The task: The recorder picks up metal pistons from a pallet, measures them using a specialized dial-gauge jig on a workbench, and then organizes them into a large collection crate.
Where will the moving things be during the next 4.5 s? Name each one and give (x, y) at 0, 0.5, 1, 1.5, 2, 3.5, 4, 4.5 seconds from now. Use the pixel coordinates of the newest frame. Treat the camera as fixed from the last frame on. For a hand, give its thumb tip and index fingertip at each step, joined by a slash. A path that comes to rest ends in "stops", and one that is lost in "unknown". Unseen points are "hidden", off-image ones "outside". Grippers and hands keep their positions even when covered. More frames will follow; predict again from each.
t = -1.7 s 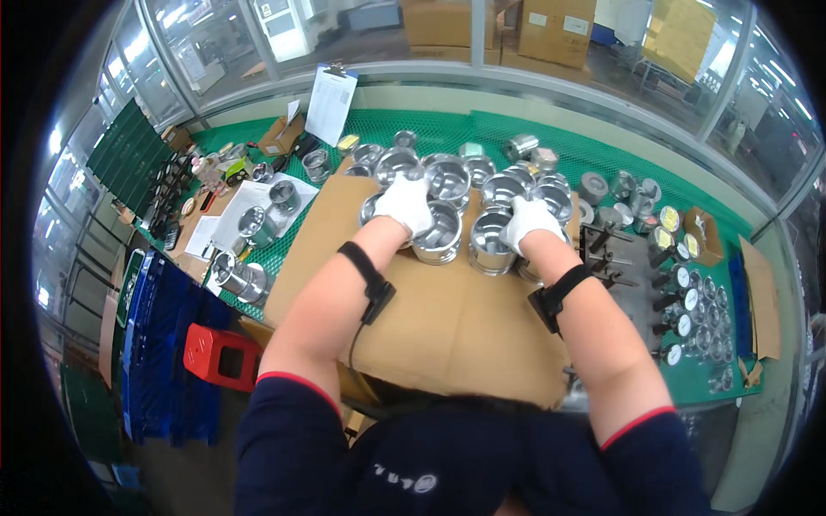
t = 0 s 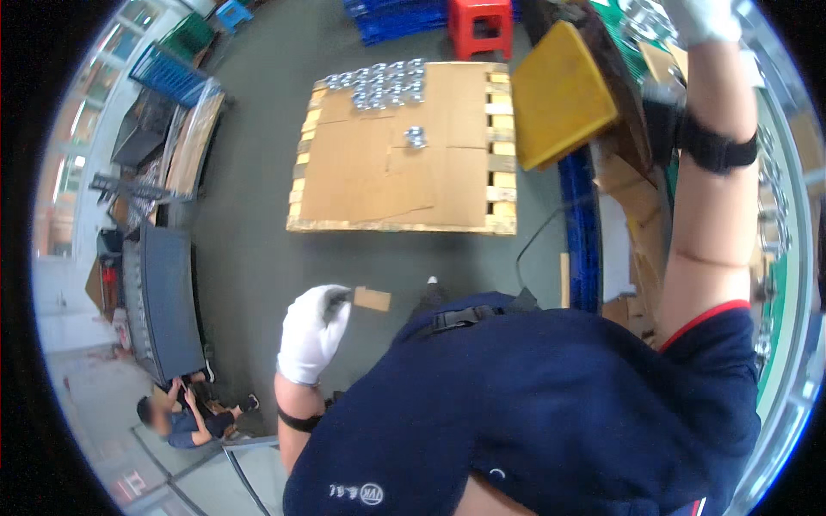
bunch of four metal pistons: (369, 94) (369, 94) (369, 94) (369, 94) (369, 94) (364, 100) (371, 101) (347, 150)
bunch of four metal pistons: (407, 89) (407, 89) (407, 89) (407, 89) (407, 89) (406, 96) (468, 61) (517, 77)
left hand: (345, 307)/(346, 296) (320, 285)/(317, 277) (344, 242)/(342, 239) (328, 186)/(327, 188) (343, 161)/(342, 167) (374, 102)/(358, 107) (363, 102)/(368, 110) (336, 150)/(345, 148)

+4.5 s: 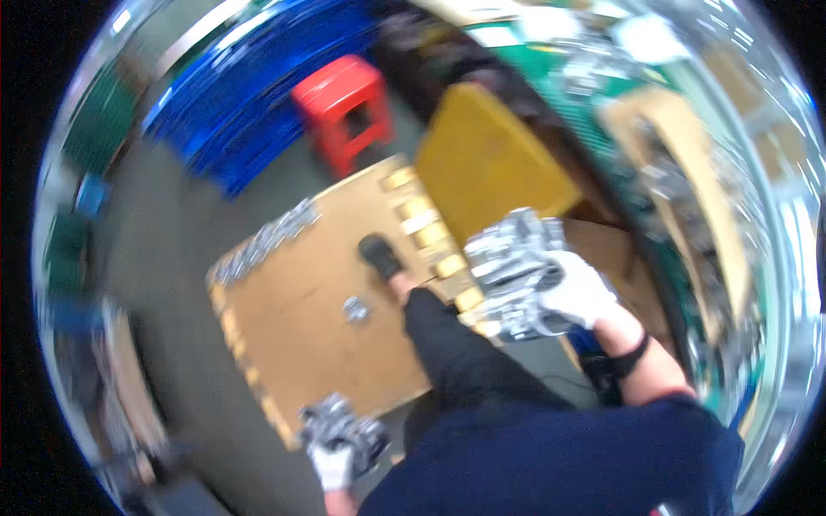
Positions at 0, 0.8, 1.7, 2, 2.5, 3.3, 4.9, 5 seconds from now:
bunch of four metal pistons: (343, 432) (446, 403) (692, 137) stops
bunch of four metal pistons: (519, 273) (696, 93) (687, 110) stops
single metal piston: (355, 310) (355, 310) (355, 310) (355, 310) (355, 310) (355, 310) (238, 289) (238, 289)
bunch of four metal pistons: (281, 230) (281, 230) (281, 230) (281, 230) (281, 230) (281, 230) (264, 255) (264, 256)
left hand: (323, 424)/(328, 414) (440, 399)/(422, 385) (697, 146)/(695, 134) (719, 194)/(718, 159) unknown
right hand: (539, 301)/(537, 260) (693, 89)/(693, 83) (767, 130)/(765, 115) (778, 145)/(774, 120) (520, 335)/(505, 320) (324, 215)/(323, 212) (279, 255)/(269, 264) (278, 258)/(271, 263)

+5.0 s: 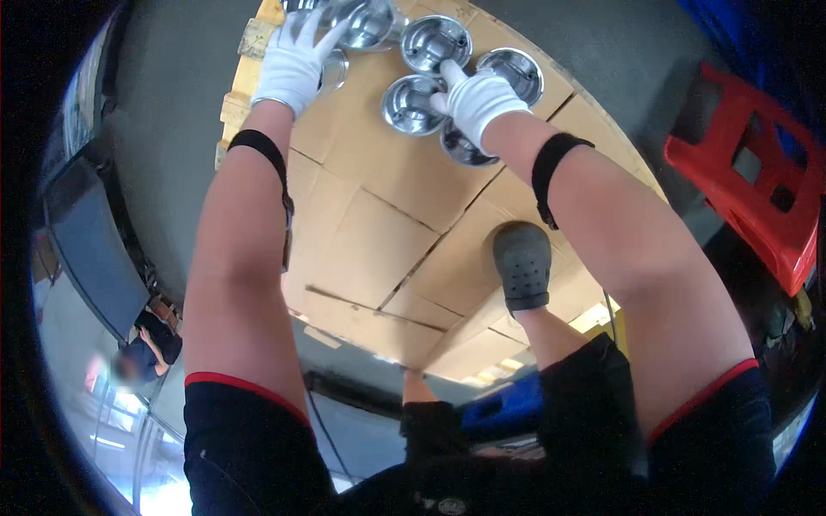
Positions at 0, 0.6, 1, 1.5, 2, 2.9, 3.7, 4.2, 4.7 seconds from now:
bunch of three metal pistons: (336, 31) (330, 80) (347, 273) (335, 445) outside outside hidden hidden hidden
bunch of four metal pistons: (461, 89) (467, 88) (484, 97) (609, 473) outside outside outside hidden hidden
left hand: (307, 62)/(345, 16) (322, 85)/(333, 67) (349, 272)/(336, 249) (331, 440)/(319, 424) outside outside outside (349, 499)/(346, 486) (331, 334)/(311, 319)
right hand: (474, 121)/(451, 96) (445, 93)/(453, 69) (495, 115)/(472, 89) (594, 469)/(628, 447) outside outside outside (448, 508)/(450, 501) (488, 371)/(495, 364)

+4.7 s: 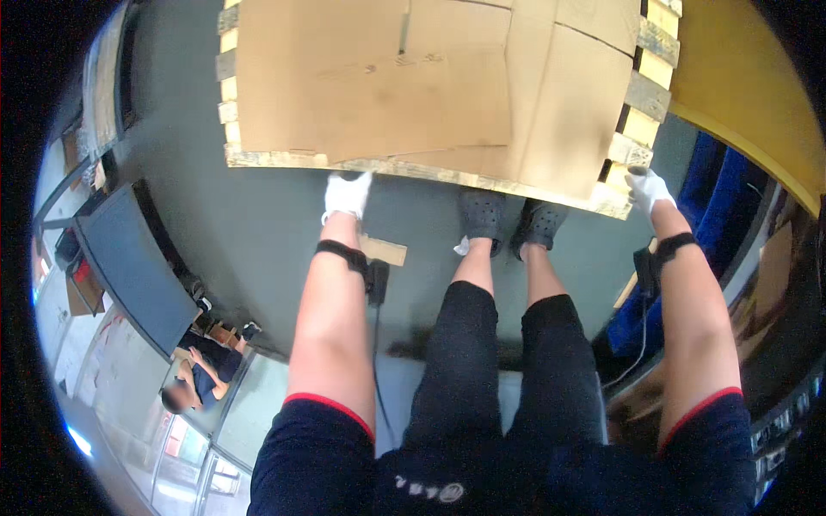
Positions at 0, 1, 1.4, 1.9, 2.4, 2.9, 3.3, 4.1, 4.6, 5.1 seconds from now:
small cardboard sheet: (413, 103) (567, 95) (539, 85) (597, 122) (620, 83) (561, 79) (578, 170) (561, 119) (529, 58) (504, 43)
large cardboard sheet: (316, 39) (332, 61) (328, 61) (410, 71) (499, 78) (519, 69) (551, 128) (505, 165) (517, 156) (504, 148)
left hand: (375, 175)/(346, 171) (356, 131)/(354, 138) (355, 132)/(363, 142) (466, 208)/(472, 204) (578, 231)/(577, 234) (421, 117)/(398, 124) (423, 273)/(409, 283) (327, 295)/(326, 301) (347, 316)/(355, 316) (366, 375)/(398, 359)
right hand: (629, 178)/(632, 176) (625, 173)/(623, 176) (604, 159)/(604, 161) (671, 203)/(667, 201) (673, 203)/(674, 198) (618, 144)/(621, 153) (631, 266)/(623, 269) (632, 161)/(638, 174) (596, 105)/(606, 100) (584, 90)/(597, 100)

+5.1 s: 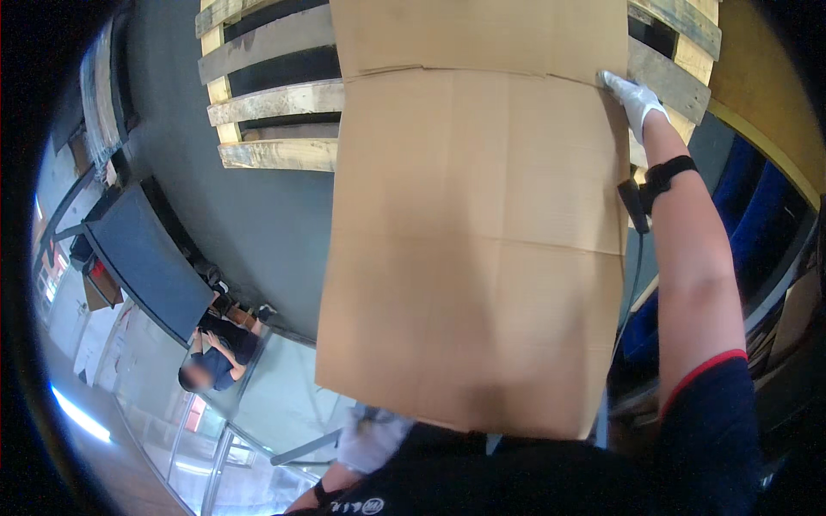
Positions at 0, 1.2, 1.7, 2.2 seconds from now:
small cardboard sheet: (497, 19) (501, 58) (460, 40) hidden
large cardboard sheet: (478, 174) (409, 170) (392, 173) (453, 49)
left hand: (345, 399)/(379, 382) (300, 342)/(305, 332) (283, 337)/(276, 324) (175, 362)/(176, 340)
right hand: (598, 76)/(614, 86) (626, 149)/(607, 143) (594, 79)/(585, 74) (685, 206)/(692, 211)

